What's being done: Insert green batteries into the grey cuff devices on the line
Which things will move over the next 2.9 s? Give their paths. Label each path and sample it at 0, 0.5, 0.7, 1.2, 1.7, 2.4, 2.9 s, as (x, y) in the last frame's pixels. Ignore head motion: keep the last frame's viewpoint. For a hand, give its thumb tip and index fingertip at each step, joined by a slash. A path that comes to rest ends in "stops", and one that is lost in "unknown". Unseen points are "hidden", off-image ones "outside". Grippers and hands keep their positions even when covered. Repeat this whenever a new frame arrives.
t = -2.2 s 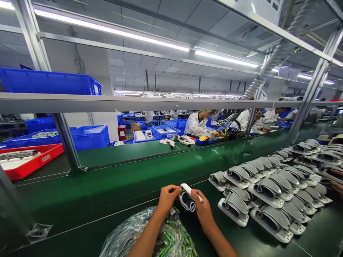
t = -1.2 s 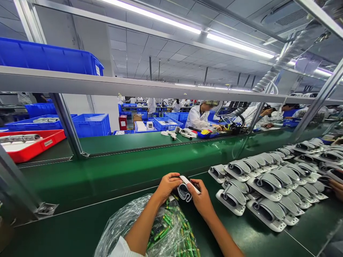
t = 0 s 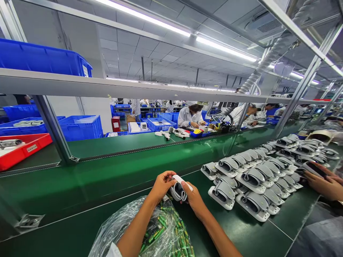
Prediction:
grey cuff device: (180, 188) (191, 186) (192, 184) (188, 181) (188, 183) (185, 187) (180, 180)
left hand: (178, 180)/(176, 175) (178, 196)/(175, 187) (170, 200)/(172, 193) (177, 169)/(178, 166) (179, 177)/(178, 175) (181, 180)/(177, 176) (174, 175)/(173, 172)
right hand: (182, 181)/(180, 189) (196, 174)/(188, 181) (197, 174)/(190, 181) (194, 174)/(187, 178) (192, 176)/(186, 180) (188, 178)/(184, 181) (179, 187)/(185, 170)

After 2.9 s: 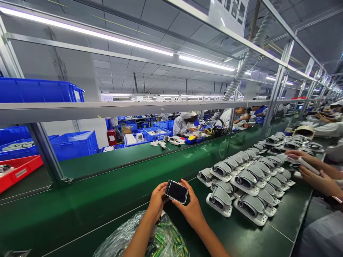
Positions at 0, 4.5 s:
left hand: (169, 187)/(169, 184) (139, 186)/(144, 188)
right hand: (175, 199)/(181, 180) outside

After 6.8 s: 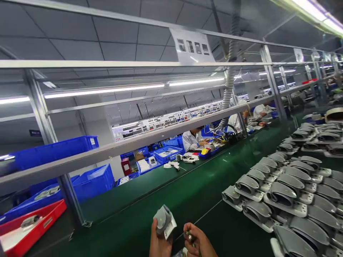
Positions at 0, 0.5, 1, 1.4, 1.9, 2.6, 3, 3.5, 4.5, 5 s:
grey cuff device: (165, 221) (168, 225) (174, 227) (178, 226) (181, 224) (181, 223) (182, 225) (181, 225) (182, 219) (184, 222)
green battery: (189, 236) (182, 235) (181, 235) (181, 235) (183, 234) (184, 237) (186, 239) hidden hidden hidden
left hand: (158, 214)/(160, 210) (158, 218)/(165, 216) (163, 218)/(170, 216) (168, 222)/(173, 218) (181, 237)/(175, 217) (181, 232)/(173, 215) (181, 236)/(171, 216) (182, 237)/(174, 217) (180, 228)/(170, 211) (188, 233)/(177, 210)
right hand: (187, 223)/(186, 227) (181, 228)/(189, 239) unknown

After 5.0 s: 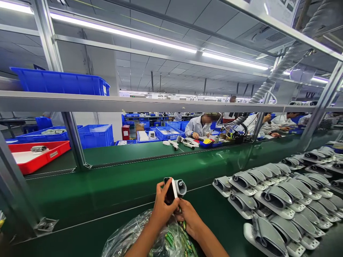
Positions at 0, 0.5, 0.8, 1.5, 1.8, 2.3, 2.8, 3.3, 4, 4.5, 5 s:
grey cuff device: (175, 190) (165, 185) (172, 190) (172, 189) (172, 190) (173, 192) (175, 195) (169, 189) (170, 191) (173, 192) (171, 189)
green battery: hidden (175, 197) (176, 200) (178, 207) (179, 210) (179, 210) (180, 209) (181, 208) (174, 205) (173, 203) (173, 199)
left hand: (176, 199)/(171, 179) (162, 188)/(157, 179) (166, 193)/(164, 182) (171, 194)/(167, 182) (172, 194)/(167, 183) (168, 197)/(170, 186) (176, 201)/(174, 191) (171, 193)/(167, 188) (169, 201)/(164, 187) (174, 204)/(168, 185) (171, 201)/(167, 185)

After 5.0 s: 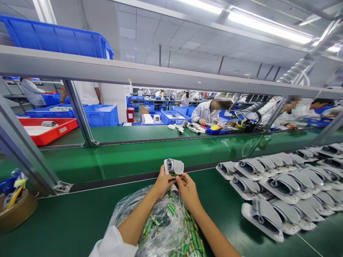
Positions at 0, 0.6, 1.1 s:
right hand: (175, 176)/(175, 175) (174, 177)/(180, 183) (171, 178)/(180, 183)

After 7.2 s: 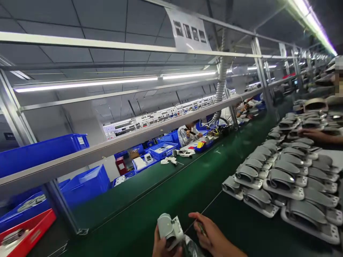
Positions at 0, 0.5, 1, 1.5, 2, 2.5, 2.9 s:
grey cuff device: hidden (173, 236) (176, 241) (178, 245) (179, 244) (178, 241) (178, 240)
green battery: (201, 228) (190, 217) (188, 234) (187, 233) hidden hidden hidden
right hand: (193, 211)/(189, 215) (188, 219)/(187, 217) (186, 228)/(188, 229) (189, 232)/(186, 232) (190, 234)/(183, 233) (191, 242)/(182, 228) (191, 239)/(186, 232)

